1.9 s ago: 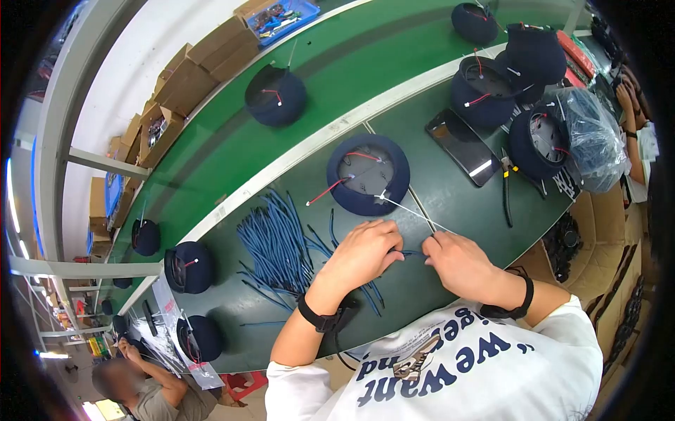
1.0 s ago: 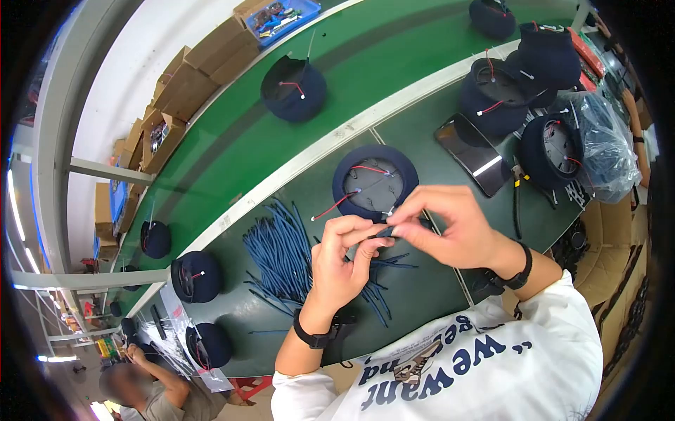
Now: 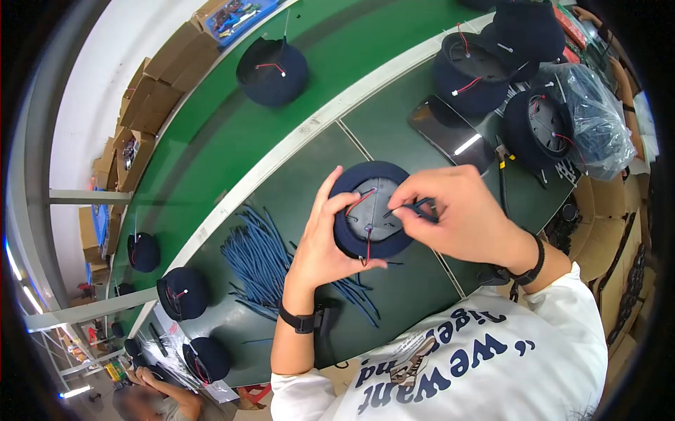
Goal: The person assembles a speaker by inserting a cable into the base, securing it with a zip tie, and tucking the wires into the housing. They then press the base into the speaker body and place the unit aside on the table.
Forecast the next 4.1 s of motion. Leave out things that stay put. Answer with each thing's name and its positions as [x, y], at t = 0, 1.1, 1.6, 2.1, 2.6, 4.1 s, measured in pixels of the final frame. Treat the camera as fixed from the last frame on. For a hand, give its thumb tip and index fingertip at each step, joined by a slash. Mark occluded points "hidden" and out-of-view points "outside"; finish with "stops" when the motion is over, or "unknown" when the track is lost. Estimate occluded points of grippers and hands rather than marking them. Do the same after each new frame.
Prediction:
navy fabric-covered speaker housing: [372, 210] [351, 202] [349, 202] [340, 202] [335, 203] [278, 96]
navy fabric-covered speaker housing: [272, 72] [272, 72] [272, 72] [272, 72] [272, 72] [358, 191]
short blue braided cord: [420, 206] [396, 222] [400, 223] [385, 227] [373, 224] hidden
left hand: [382, 266]/[359, 192] [366, 233]/[356, 220] [366, 235]/[360, 221] [365, 233]/[348, 216] [365, 232]/[340, 221] unknown
right hand: [405, 215]/[402, 207] [377, 228]/[380, 221] [379, 227]/[378, 221] [386, 237]/[377, 218] [397, 237]/[386, 227] [415, 199]/[407, 182]

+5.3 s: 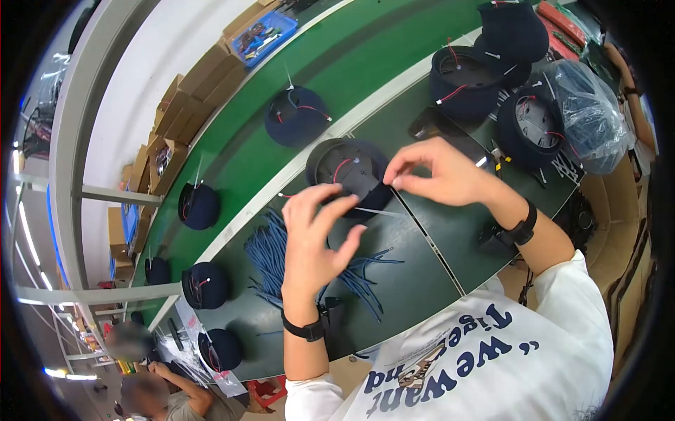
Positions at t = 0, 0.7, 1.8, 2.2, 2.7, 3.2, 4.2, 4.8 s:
navy fabric-covered speaker housing: [349, 176] [349, 169] [350, 170] [355, 181] [356, 184] [355, 183] [352, 188] [351, 191]
left hand: [363, 228]/[359, 208] [367, 212]/[368, 204] [372, 206]/[374, 197] [302, 230]/[283, 254] [377, 226]/[322, 155] [375, 225]/[331, 162] [377, 221]/[375, 209] [363, 224]/[362, 209]
right hand: [398, 184]/[390, 182] [392, 204]/[389, 197] [396, 197]/[397, 195] [419, 159]/[401, 130] [391, 218]/[357, 139] [379, 217]/[349, 145] [392, 228]/[394, 218] [408, 208]/[409, 207]

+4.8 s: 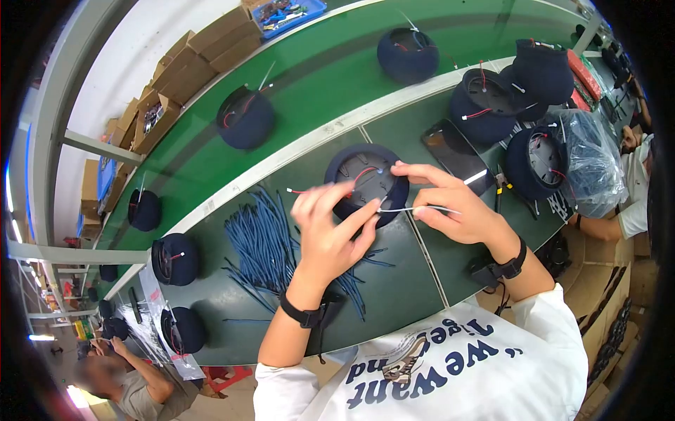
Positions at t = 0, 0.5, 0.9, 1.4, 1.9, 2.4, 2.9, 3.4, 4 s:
short blue braided cord: hidden hidden hidden hidden hidden [368, 258] [403, 253] [377, 199] [405, 191]
left hand: [371, 220]/[376, 205] [377, 229]/[335, 150] [378, 214]/[327, 153] [377, 210]/[338, 155] [376, 221]/[381, 210] [344, 262]/[342, 255] [350, 271]/[362, 268] [365, 210]/[356, 190] [370, 221]/[339, 145]
right hand: [422, 213]/[423, 212] [397, 226]/[386, 137] [392, 227]/[397, 195] [405, 210]/[415, 211] [401, 221]/[412, 218] [387, 278]/[393, 264] [460, 238]/[454, 228] [388, 197]/[385, 177] [387, 191]/[374, 176]

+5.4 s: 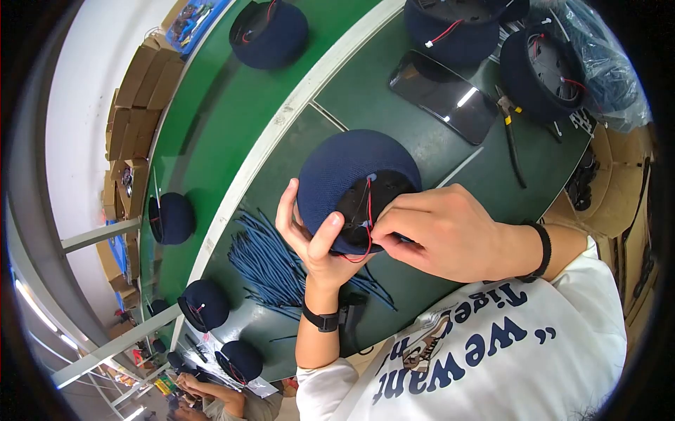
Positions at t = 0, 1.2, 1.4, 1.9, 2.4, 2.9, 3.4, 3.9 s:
navy fabric-covered speaker housing: [359, 192] [344, 194] [341, 196] [337, 197] [321, 201] [315, 205] [314, 209] [309, 212]
short blue braided cord: [394, 236] [405, 228] [404, 226] [403, 226] [384, 238] [366, 230] [385, 244] [361, 243]
left hand: [385, 223]/[334, 213] [362, 222]/[337, 239] [356, 230]/[343, 241] [359, 233]/[341, 241] [347, 216]/[329, 244] [366, 218]/[313, 250] [340, 235]/[330, 261] [346, 242]/[259, 253]
right hand: [387, 244]/[393, 234] [381, 241]/[381, 233] [374, 240]/[372, 232] [378, 232]/[375, 219] [372, 251]/[365, 237] [390, 255]/[368, 244] [390, 262]/[370, 246] [390, 258]/[363, 249]

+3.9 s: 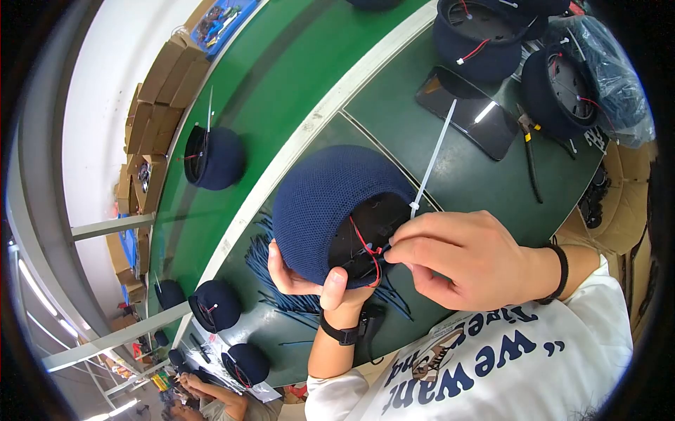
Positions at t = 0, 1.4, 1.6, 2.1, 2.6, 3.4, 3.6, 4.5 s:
navy fabric-covered speaker housing: [344, 216] outside stops
navy fabric-covered speaker housing: [376, 3] [353, 74] [363, 215] [367, 176] [366, 155] stops
short blue braided cord: [388, 250] hidden [300, 45] stops
left hand: [372, 250]/[287, 255] [315, 226]/[260, 181] [345, 256]/[268, 196] [368, 257]/[377, 235] [385, 214]/[388, 210] [380, 217]/[381, 212] [382, 215]/[381, 212] [386, 209]/[392, 193]
right hand: [416, 265]/[394, 255] [439, 69]/[419, 57] [404, 171]/[394, 168] [423, 204]/[403, 191] [434, 184]/[422, 188] [431, 191]/[425, 190] [431, 192]/[425, 189] [426, 215]/[409, 194]

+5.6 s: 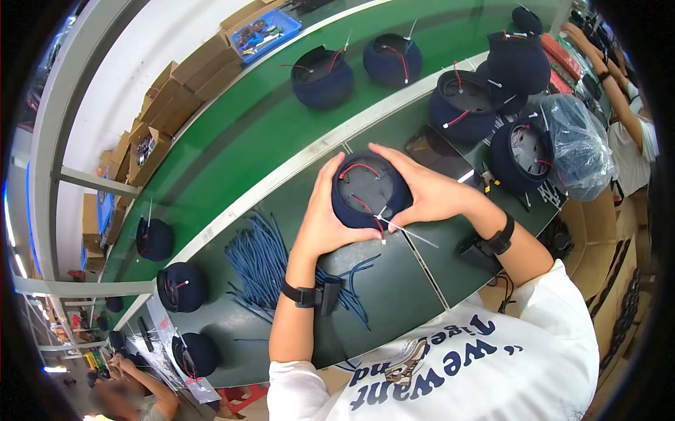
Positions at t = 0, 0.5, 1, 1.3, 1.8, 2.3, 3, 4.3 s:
navy fabric-covered speaker housing: [371, 192] [370, 192] [368, 189] [365, 187] [366, 189] [366, 189] [366, 189] [378, 210]
short blue braided cord: hidden hidden hidden hidden [353, 266] [400, 205] [361, 218] [421, 242]
left hand: [378, 239]/[342, 154] [374, 233]/[357, 173] [373, 235]/[379, 208] [387, 224]/[386, 211] [343, 275]/[340, 260] [356, 240]/[373, 226] [358, 223]/[339, 215] [380, 249]/[384, 203]
right hand: [395, 229]/[374, 144] [396, 228]/[369, 168] [402, 238]/[410, 217] [411, 229]/[413, 217] [379, 271]/[375, 260] [448, 166]/[428, 144] [370, 217]/[365, 210] [407, 241]/[402, 232]

